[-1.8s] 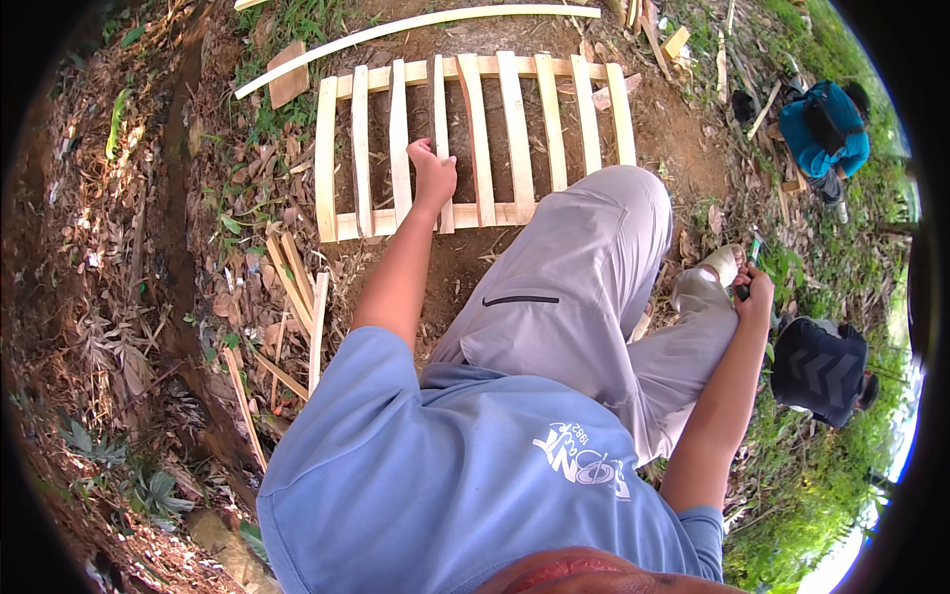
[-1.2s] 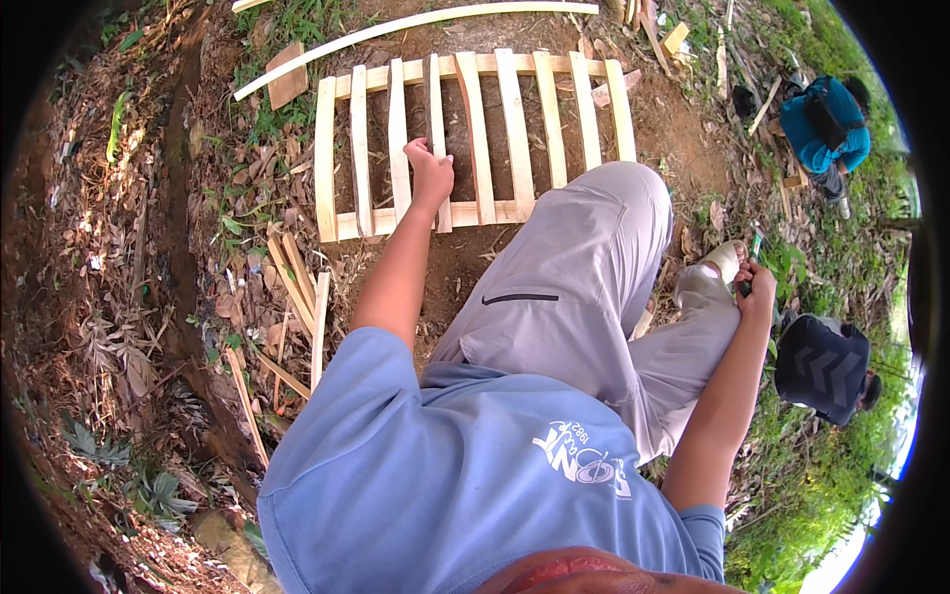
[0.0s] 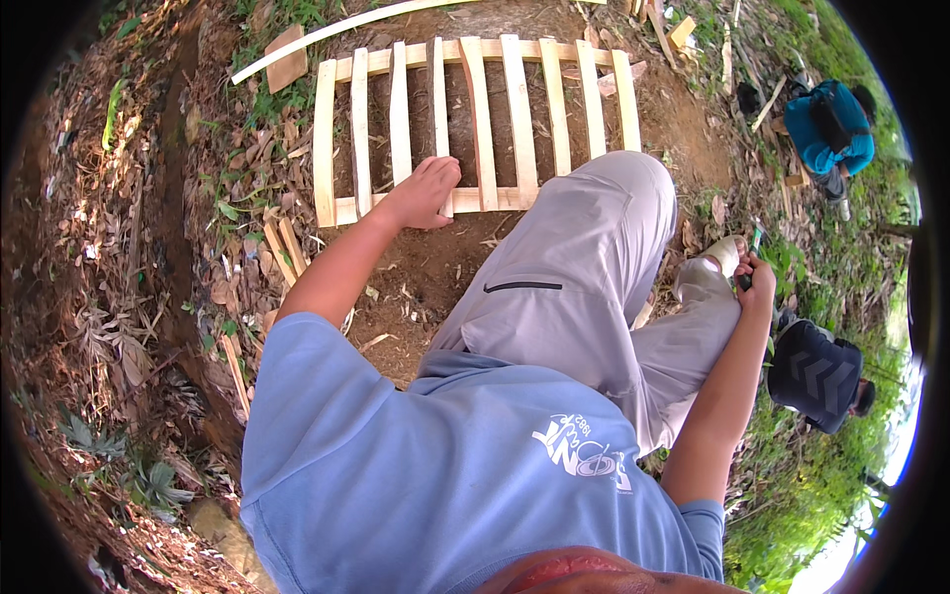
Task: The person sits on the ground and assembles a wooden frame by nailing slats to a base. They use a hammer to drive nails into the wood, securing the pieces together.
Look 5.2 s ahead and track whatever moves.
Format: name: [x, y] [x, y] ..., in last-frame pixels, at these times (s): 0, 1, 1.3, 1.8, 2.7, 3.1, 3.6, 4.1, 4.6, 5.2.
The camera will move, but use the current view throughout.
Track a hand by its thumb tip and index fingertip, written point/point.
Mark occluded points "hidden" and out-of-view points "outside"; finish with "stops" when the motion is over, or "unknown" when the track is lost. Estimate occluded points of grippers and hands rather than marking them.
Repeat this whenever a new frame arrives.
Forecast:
green-handled claw hammer: [753, 251] [754, 252] [752, 251] [753, 252] [766, 265] [768, 260] [762, 255] stops
left hand: [448, 217]/[458, 174] [447, 217]/[455, 186] [446, 217]/[454, 187] [448, 217]/[453, 190] [402, 142]/[382, 130] [374, 140]/[355, 136] [425, 194]/[403, 186] [421, 190]/[401, 176] [421, 191]/[396, 168] [422, 189]/[397, 176]
right hand: [750, 251]/[747, 250] [750, 252]/[748, 252] [749, 251]/[747, 250] [749, 252]/[748, 251] [764, 258]/[763, 261] [767, 257]/[767, 260] [762, 250]/[760, 253] stops

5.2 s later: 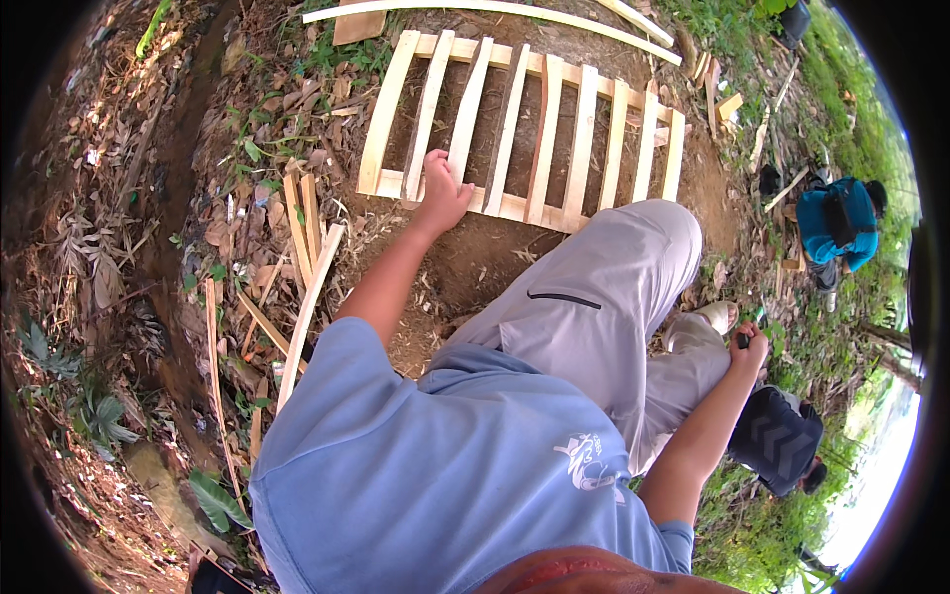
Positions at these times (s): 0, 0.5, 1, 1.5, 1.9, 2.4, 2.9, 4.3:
left hand: [469, 184]/[450, 164] [385, 137]/[369, 134] [405, 148]/[378, 140] [426, 167]/[393, 147] [424, 167]/[394, 147] [424, 166]/[392, 147] [424, 167]/[393, 149] [425, 159]/[394, 143]

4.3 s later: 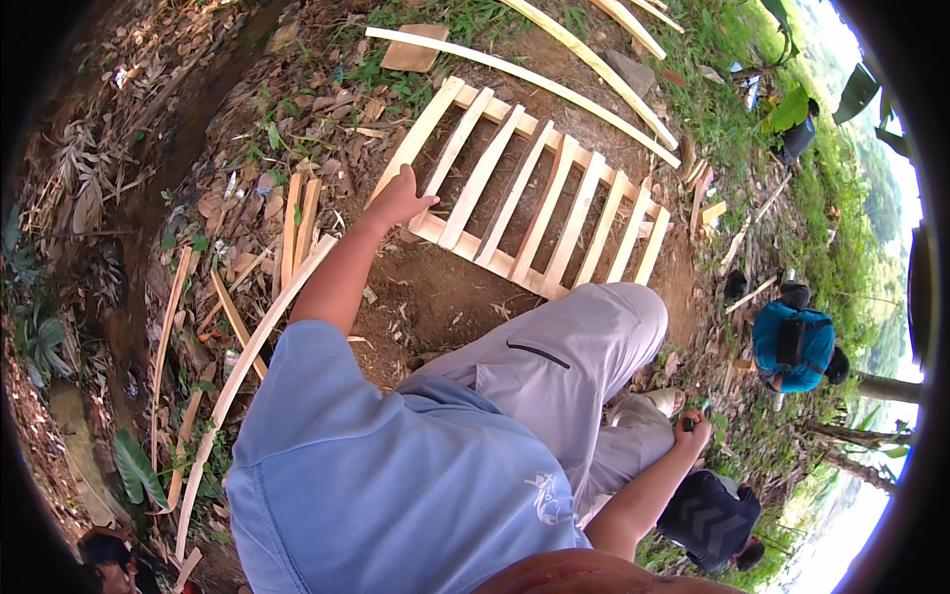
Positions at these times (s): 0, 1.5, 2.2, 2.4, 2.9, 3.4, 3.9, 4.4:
green-handled claw hammer: [699, 411] [695, 408] [699, 420] [700, 422] [700, 426] [699, 425] [697, 433] [696, 434]
left hand: [433, 199]/[408, 176] [498, 193]/[489, 188] [513, 293]/[546, 258] [512, 289]/[534, 262] [506, 284]/[528, 263] [505, 286]/[528, 263] [526, 301]/[549, 286] [531, 298]/[551, 284]
right hand: [701, 409]/[700, 412] [696, 405]/[693, 405] [701, 417]/[698, 417] [701, 421]/[697, 420] [701, 424]/[698, 421] [700, 423]/[697, 422] [695, 435]/[692, 431] [695, 436]/[692, 433]

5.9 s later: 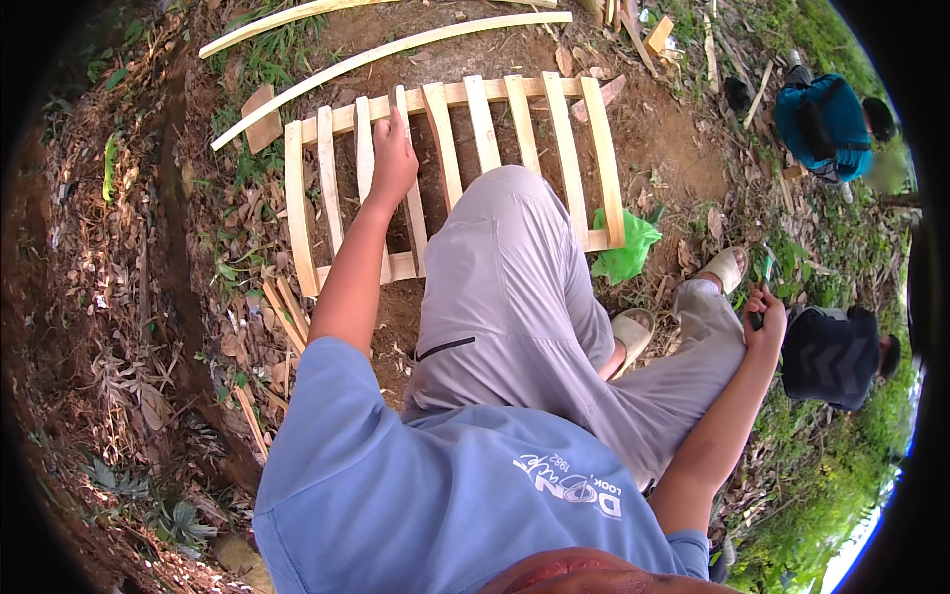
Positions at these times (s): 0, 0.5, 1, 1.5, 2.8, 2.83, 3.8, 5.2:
green-handled claw hammer: [766, 282] [766, 284] [765, 282] [765, 279] [754, 254] [753, 254] [479, 59] [460, 70]
left hand: [406, 137]/[396, 106] [422, 82]/[420, 76] [418, 81]/[410, 75] [423, 80]/[424, 73] [432, 88]/[433, 74] [432, 88]/[433, 74] [439, 85]/[428, 68] [442, 88]/[436, 86]
right hand: [765, 287]/[760, 285] [767, 291]/[761, 287] [767, 288]/[761, 284] [765, 286]/[760, 282] [755, 266]/[753, 266] [754, 265]/[752, 266] [492, 84]/[494, 88] [480, 86]/[486, 85]

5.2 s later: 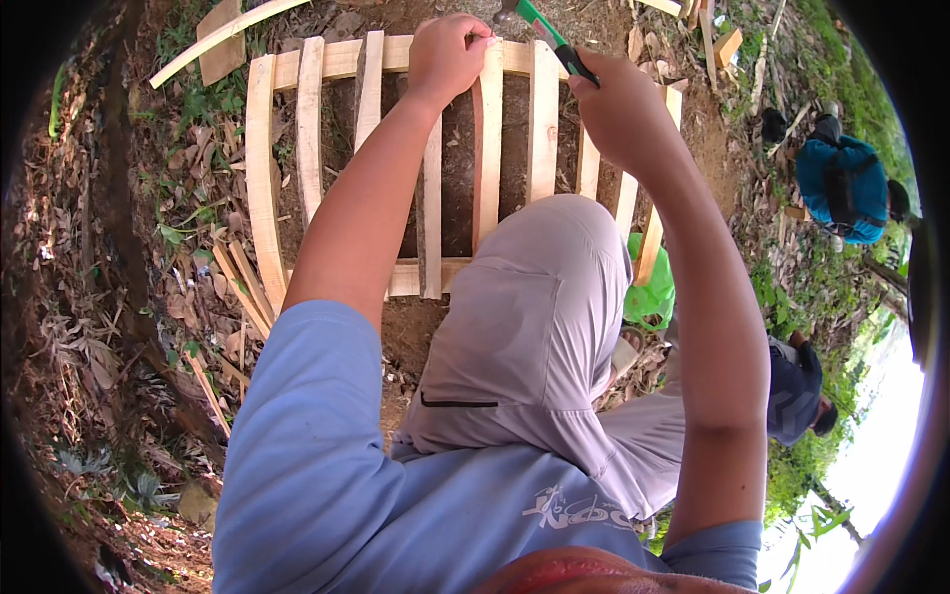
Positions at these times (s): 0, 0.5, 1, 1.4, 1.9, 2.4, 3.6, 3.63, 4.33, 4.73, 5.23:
green-handled claw hammer: [552, 39] [577, 29] [564, 37] [684, 185] [685, 182] [572, 46] outside outside outside outside outside
left hand: [493, 38]/[483, 32] [490, 36]/[483, 32] [491, 40]/[485, 38] [479, 40]/[471, 19] [500, 191]/[506, 153] [505, 193]/[492, 170] stops
right hand: [581, 77]/[579, 72] [584, 67]/[582, 56] [585, 98]/[583, 88] [678, 243]/[682, 210] [679, 244]/[684, 210] [591, 102]/[589, 96] [574, 14]/[575, 29] [572, 14]/[573, 29] [497, 31]/[514, 38] [487, 30]/[502, 27] [495, 35]/[506, 32]

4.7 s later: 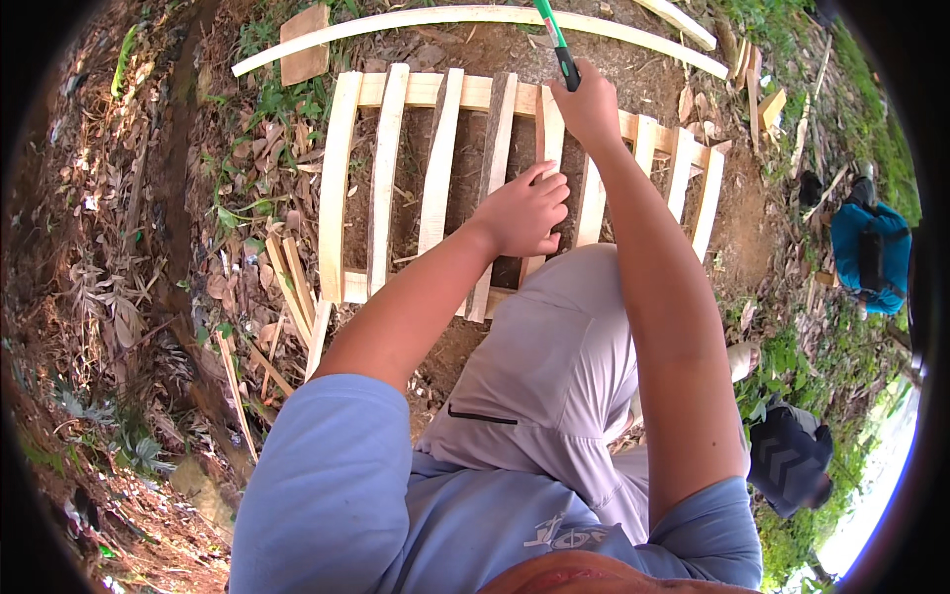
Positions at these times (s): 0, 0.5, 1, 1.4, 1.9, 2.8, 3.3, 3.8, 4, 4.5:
green-handled claw hammer: [557, 37] [559, 46] [560, 52] [595, 64] [621, 72] [604, 77] [607, 65] [610, 47] [607, 59] [618, 66]
right hand: [554, 82]/[567, 81] [560, 88]/[570, 86] [560, 90]/[571, 91] [608, 106]/[608, 99] [637, 119]/[637, 122] [632, 94]/[646, 107] [649, 101]/[665, 99] [650, 76]/[670, 95] [662, 101]/[671, 100] [644, 93]/[646, 102]

